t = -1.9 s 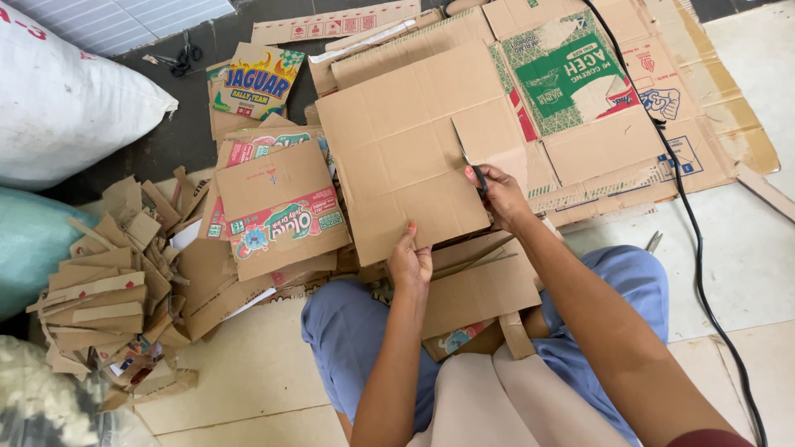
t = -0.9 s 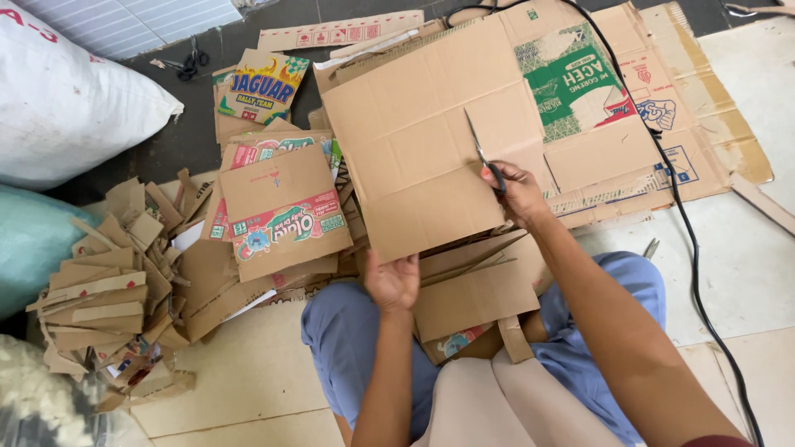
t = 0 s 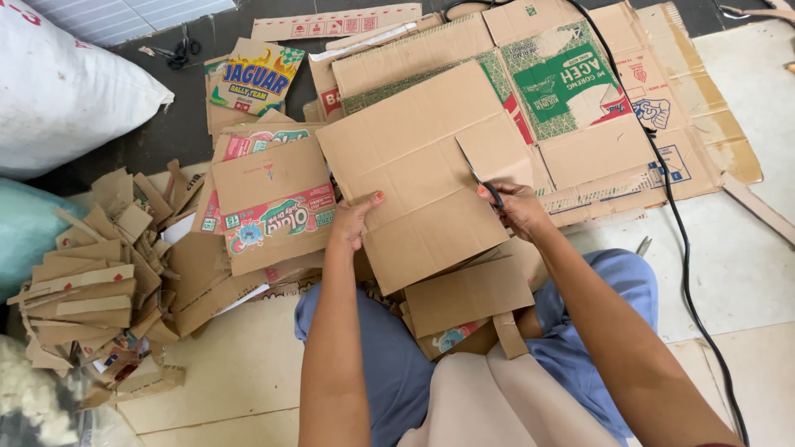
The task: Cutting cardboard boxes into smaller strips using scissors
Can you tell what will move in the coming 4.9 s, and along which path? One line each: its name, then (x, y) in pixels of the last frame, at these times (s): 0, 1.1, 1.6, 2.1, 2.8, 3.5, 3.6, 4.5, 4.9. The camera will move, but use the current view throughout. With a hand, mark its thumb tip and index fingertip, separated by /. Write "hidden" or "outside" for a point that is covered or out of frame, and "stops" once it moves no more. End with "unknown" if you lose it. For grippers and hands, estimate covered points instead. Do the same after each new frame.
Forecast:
cardboard sheet with Olala print on one side: (420, 174) (415, 184) (414, 190) (411, 185) (411, 183) (418, 187) (418, 186) (416, 190) (425, 185)
left hand: (383, 196)/(372, 192) (381, 206)/(370, 198) (381, 211)/(371, 202) (377, 208)/(364, 196) (379, 211)/(368, 200) (390, 210)/(381, 203) (389, 209)/(381, 203) (386, 218)/(379, 213) (396, 212)/(387, 206)
right hand: (477, 191)/(484, 191) (468, 199)/(486, 204) (463, 189)/(482, 199) (463, 195)/(489, 195) (464, 189)/(474, 193) (468, 183)/(474, 195) (471, 185)/(474, 197) (461, 191)/(468, 198) (468, 200)/(474, 198)

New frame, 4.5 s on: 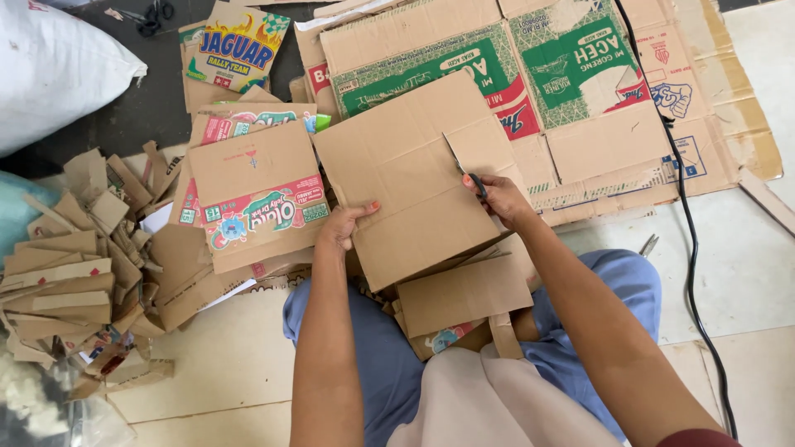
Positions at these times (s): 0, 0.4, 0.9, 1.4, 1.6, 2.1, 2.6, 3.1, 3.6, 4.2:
black-handled scissors: (472, 180) (478, 182) (487, 175) (486, 182) (486, 184) (488, 172) (482, 174) (487, 168) stops
cardboard sheet with Olala print on one side: (412, 176) (422, 172) (426, 166) (429, 177) (430, 179) (432, 174) stops
left hand: (380, 207)/(373, 200) (390, 201)/(382, 192) (393, 205)/(386, 195) (397, 205)/(388, 195) (393, 207)/(385, 198) (398, 210)/(391, 195) (399, 212)/(390, 200) (397, 213)/(391, 203) (399, 211)/(392, 197) (404, 212)/(397, 199)
right hand: (460, 180)/(467, 188) (467, 189)/(473, 187) (477, 171)/(486, 188) (474, 187)/(480, 188) (474, 187)/(480, 188) (477, 169)/(485, 182) (472, 182)/(479, 182) (474, 168)/(482, 175) (476, 172)/(483, 173) (476, 179)/(483, 173)

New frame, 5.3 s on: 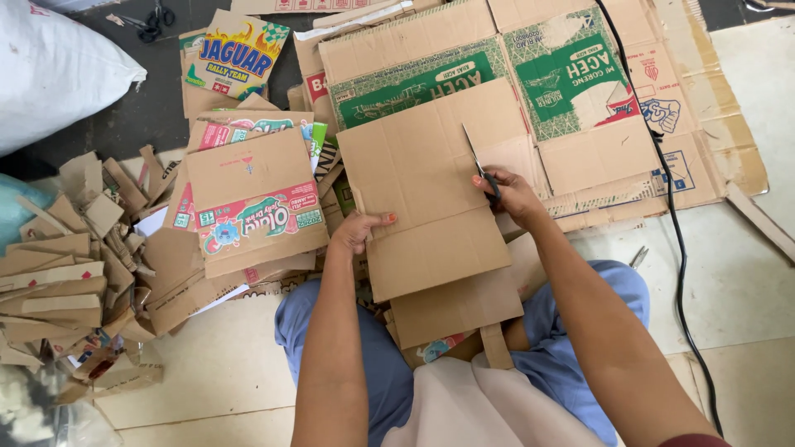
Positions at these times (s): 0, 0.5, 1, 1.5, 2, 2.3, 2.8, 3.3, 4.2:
black-handled scissors: (482, 170) (506, 183) (538, 197) (561, 184) (578, 195) (481, 241) (569, 196) (496, 227) (474, 265)
cardboard sheet with Olala print on one side: (432, 186) (430, 186) (429, 186) (432, 150) (473, 129) (450, 144) (456, 151) (457, 145) (435, 141)
left hand: (397, 218)/(391, 206) (392, 204)/(383, 195) (384, 211)/(354, 200) (358, 191)/(342, 176) (353, 178)/(354, 182) (431, 219)/(417, 225) (359, 183)/(349, 179) (433, 222)/(425, 226) (409, 215)/(390, 210)
right hand: (471, 181)/(479, 180) (502, 185)/(497, 193) (515, 215)/(541, 196) (526, 192)/(553, 183) (554, 183)/(579, 188) (457, 240)/(473, 230) (546, 191)/(569, 196) (476, 231)/(490, 218) (477, 270)/(477, 274)

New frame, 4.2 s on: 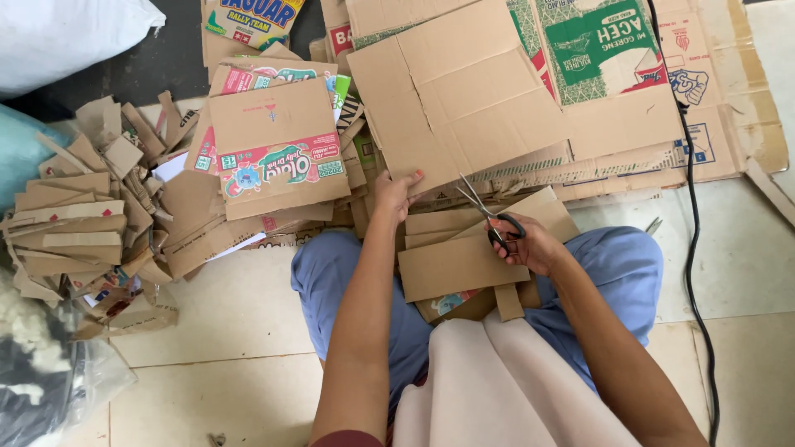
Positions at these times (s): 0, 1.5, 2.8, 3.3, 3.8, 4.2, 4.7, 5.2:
black-handled scissors: (488, 217) (462, 191) (457, 192) (457, 186) (456, 187) (458, 176) (464, 159) (463, 166)
cardboard sheet with Olala print on one side: (455, 94) (460, 91) (461, 97) (465, 94) (470, 97) (473, 87) (482, 73) (489, 72)
left hand: (424, 170)/(403, 166) (428, 167)/(407, 159) (430, 174)/(408, 161) (432, 173)/(412, 159) (429, 170)/(409, 155) (423, 155)/(406, 148) (425, 142)/(407, 131) (427, 142)/(410, 128)
right hand: (491, 222)/(489, 227) (460, 195)/(466, 206) (452, 195)/(457, 202) (452, 187)/(458, 200) (447, 185)/(452, 195) (455, 173)/(455, 188) (467, 159)/(455, 170) (454, 164)/(454, 172)

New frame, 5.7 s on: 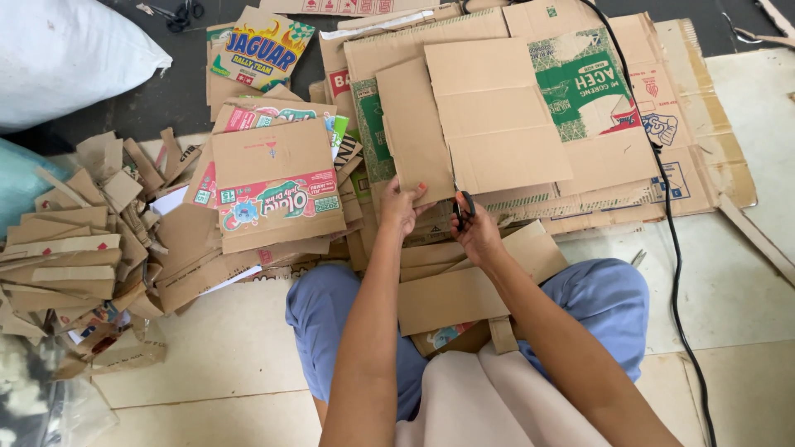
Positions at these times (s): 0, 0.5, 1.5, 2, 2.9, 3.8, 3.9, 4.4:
black-handled scissors: (458, 202) (461, 203) (462, 205) (465, 200) (465, 196) (519, 187) (522, 192) (488, 199)
cardboard sheet with Olala print on one side: (484, 118) (486, 118) (489, 124) (495, 127) (497, 128) (492, 131) (493, 130) (496, 125)
plain brown cardboard strip: (415, 130) (421, 129) (428, 137) (433, 140) (423, 155) (348, 172) (344, 155) (344, 155)
left hand: (427, 183)/(411, 172) (427, 181)/(412, 168) (429, 186)/(415, 175) (432, 190)/(418, 178) (431, 194)/(416, 181) (425, 206)/(424, 204) (448, 210)/(449, 207) (462, 202)/(457, 210)
right hand: (456, 194)/(455, 207) (451, 200)/(453, 205) (453, 197)/(457, 207) (459, 186)/(462, 207) (454, 184)/(461, 201) (510, 201)/(529, 185) (513, 206)/(533, 190) (499, 215)/(500, 188)

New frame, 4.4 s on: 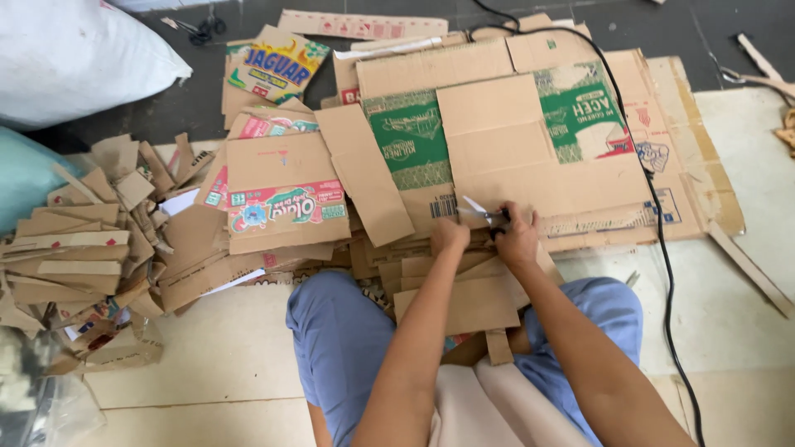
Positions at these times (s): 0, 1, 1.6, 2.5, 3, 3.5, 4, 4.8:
black-handled scissors: (489, 217) (513, 233) (483, 245) (469, 251) (469, 255) (473, 249) (475, 241) (493, 233)
cardboard sheet with Olala print on one side: (499, 147) (428, 175) (403, 177) (399, 169) (400, 166) (403, 168) (405, 168) (422, 165)
left hand: (464, 218)/(459, 227) (412, 233)/(393, 220) (434, 230)/(424, 226) (438, 216)/(428, 216) (437, 215)/(427, 216) (441, 216)/(430, 218) (444, 215)/(435, 216) (395, 222)/(388, 221)
right hand: (499, 233)/(502, 206) (497, 227)/(519, 230) (466, 246)/(472, 243) (454, 254)/(456, 259) (453, 258)/(458, 262) (454, 249)/(459, 259) (458, 236)/(462, 248) (481, 228)/(484, 242)

